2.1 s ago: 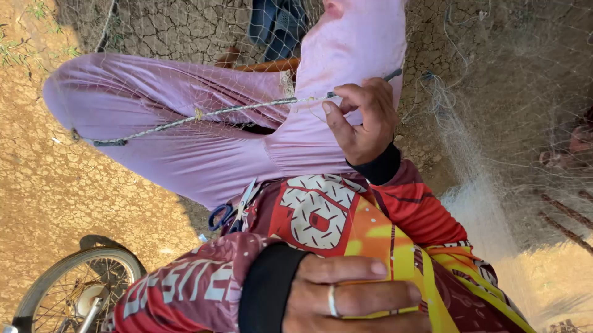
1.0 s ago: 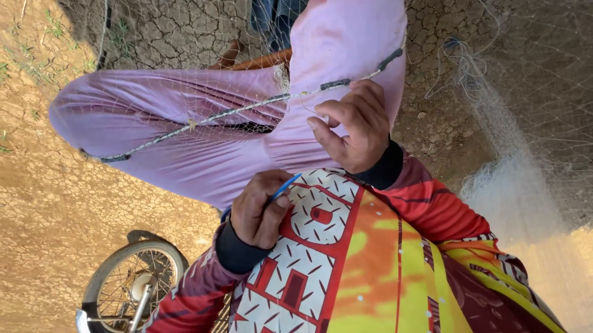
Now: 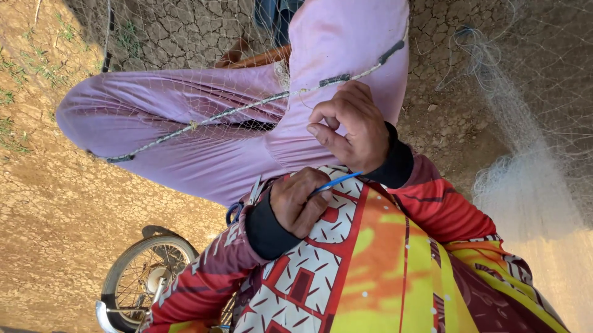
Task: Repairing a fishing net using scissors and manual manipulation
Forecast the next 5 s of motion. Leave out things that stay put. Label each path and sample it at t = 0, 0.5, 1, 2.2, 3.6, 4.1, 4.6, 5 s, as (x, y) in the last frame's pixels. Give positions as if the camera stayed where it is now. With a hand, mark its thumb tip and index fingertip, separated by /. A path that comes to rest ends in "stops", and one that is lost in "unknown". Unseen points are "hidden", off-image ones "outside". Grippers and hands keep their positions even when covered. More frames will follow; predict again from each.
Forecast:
blue netting needle: (332, 183) (335, 179) (335, 179) (335, 183) (334, 183) (353, 197) (311, 149) (309, 141)
left hand: (328, 191)/(329, 194) (330, 188)/(334, 192) (331, 187)/(336, 189) (330, 190)/(334, 194) (328, 190)/(332, 196) (351, 198)/(351, 205) (306, 158)/(310, 143) (302, 151)/(303, 145)
right hand: (309, 123)/(311, 117) (310, 137)/(314, 123) (315, 133)/(321, 122) (317, 129)/(322, 120) (321, 122)/(324, 114) (317, 148)/(324, 122) (355, 134)/(338, 132) (361, 127)/(340, 137)

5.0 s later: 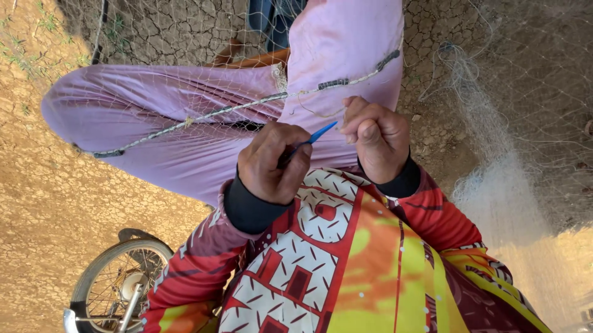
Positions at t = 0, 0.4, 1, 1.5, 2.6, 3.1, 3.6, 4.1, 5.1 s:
blue netting needle: (315, 137) (337, 128) (323, 136) (322, 140) (256, 149) (261, 189) (268, 203) (310, 162) (354, 130)
left hand: (308, 146)/(309, 140) (334, 141)/(337, 126) (321, 137)/(322, 131) (309, 142)/(317, 136) (274, 161)/(267, 148) (280, 189)/(286, 181) (287, 203)/(298, 196) (303, 160)/(297, 139) (347, 139)/(345, 121)
right hand: (366, 126)/(343, 135) (380, 120)/(336, 136) (371, 154)/(322, 141) (380, 161)/(314, 134) (315, 136)/(320, 128) (324, 130)/(322, 126) (320, 133)/(321, 127) (346, 137)/(344, 136) (339, 139)/(334, 139)

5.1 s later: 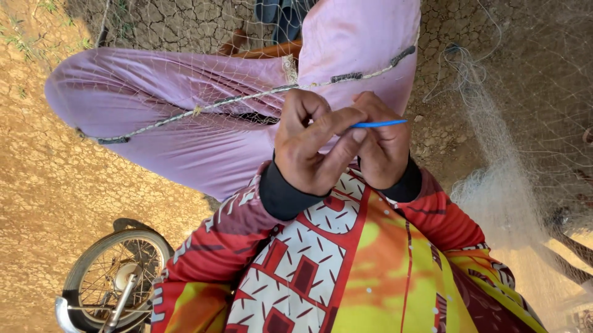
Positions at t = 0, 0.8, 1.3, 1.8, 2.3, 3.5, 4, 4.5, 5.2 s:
blue netting needle: (366, 125) (175, 193) (314, 207) (316, 294) (342, 289) stops
left hand: (360, 134)/(359, 115) (187, 207)/(184, 190) (296, 213)/(311, 197) (328, 284)/(361, 277) (282, 203)/(307, 165) (291, 128)/(296, 125) (292, 118)/(297, 115) (308, 132)/(308, 123) (316, 141)/(321, 135)
right hand: (352, 133)/(344, 134) (338, 129)/(336, 131) (340, 134)/(325, 128) (343, 115)/(337, 113) (339, 122)/(341, 128) (312, 118)/(306, 114) (314, 121)/(310, 119) (315, 120)/(311, 117) (325, 110)/(323, 100)

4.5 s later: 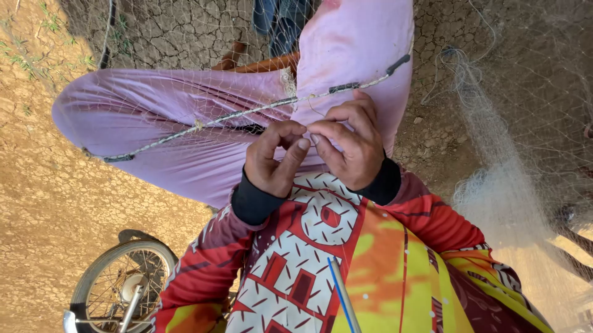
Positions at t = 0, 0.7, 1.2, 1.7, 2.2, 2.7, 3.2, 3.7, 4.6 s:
blue netting needle: (344, 297) (344, 297) (344, 297) (344, 297) (312, 192) (283, 98) (324, 133) (398, 276) (319, 129)
left hand: (305, 141)/(305, 132) (313, 150)/(318, 144) (306, 145)/(311, 140) (314, 149)/(320, 139) outside (265, 105)/(261, 86) (308, 129)/(318, 108) (400, 257)/(407, 257) (316, 134)/(321, 124)
right hand: (312, 130)/(308, 126) (321, 120)/(320, 110) (332, 120)/(320, 116) (318, 138)/(311, 130) (320, 142)/(319, 135) (328, 156)/(323, 148) (320, 158)/(319, 162) (327, 145)/(329, 134) (346, 123)/(342, 132)

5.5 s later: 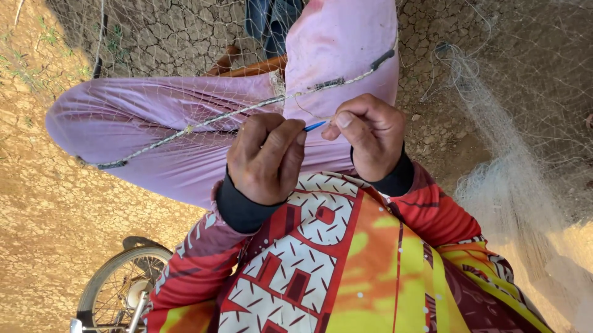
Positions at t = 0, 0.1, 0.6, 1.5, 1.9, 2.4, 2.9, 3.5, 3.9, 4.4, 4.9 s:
blue netting needle: (310, 128) (312, 128) (301, 126) (288, 169) (303, 177) (320, 196) (315, 182) (310, 132) (324, 124) (247, 178) (287, 193)
left hand: (302, 133)/(307, 125) (303, 133)/(310, 123) (294, 128)/(291, 107) (304, 174)/(306, 152) (311, 178)/(319, 166) (319, 192)/(335, 184) (332, 189)/(334, 159) (295, 140)/(299, 124) (322, 132)/(317, 116) (244, 186)/(253, 173) (300, 201)/(303, 178)
right hand: (340, 116)/(334, 126) (339, 115)/(332, 127) (340, 109)/(331, 117) (327, 106)/(317, 110) (346, 139)/(327, 122) (326, 144)/(330, 135) (320, 143)/(348, 117) (333, 137)/(349, 90) (320, 137)/(340, 100) (306, 131)/(320, 110) (307, 151)/(306, 153)

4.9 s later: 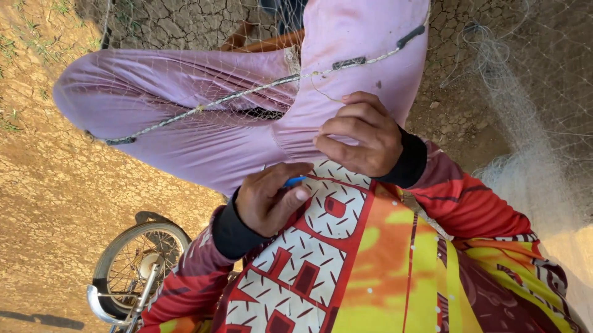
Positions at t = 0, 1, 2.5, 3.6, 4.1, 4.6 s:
blue netting needle: (293, 182) (306, 111) (296, 169) (278, 256) (306, 167) (322, 185)
left hand: (306, 191)/(310, 167) (301, 96)/(298, 95) (308, 181)/(317, 166) (294, 244)/(300, 229) (307, 174)/(313, 156) (313, 188)/(327, 172)
right hand: (315, 139)/(314, 141) (337, 141)/(341, 140) (339, 113)/(340, 112) (324, 113)/(327, 112) (337, 130)/(316, 110) (335, 142)/(328, 128)

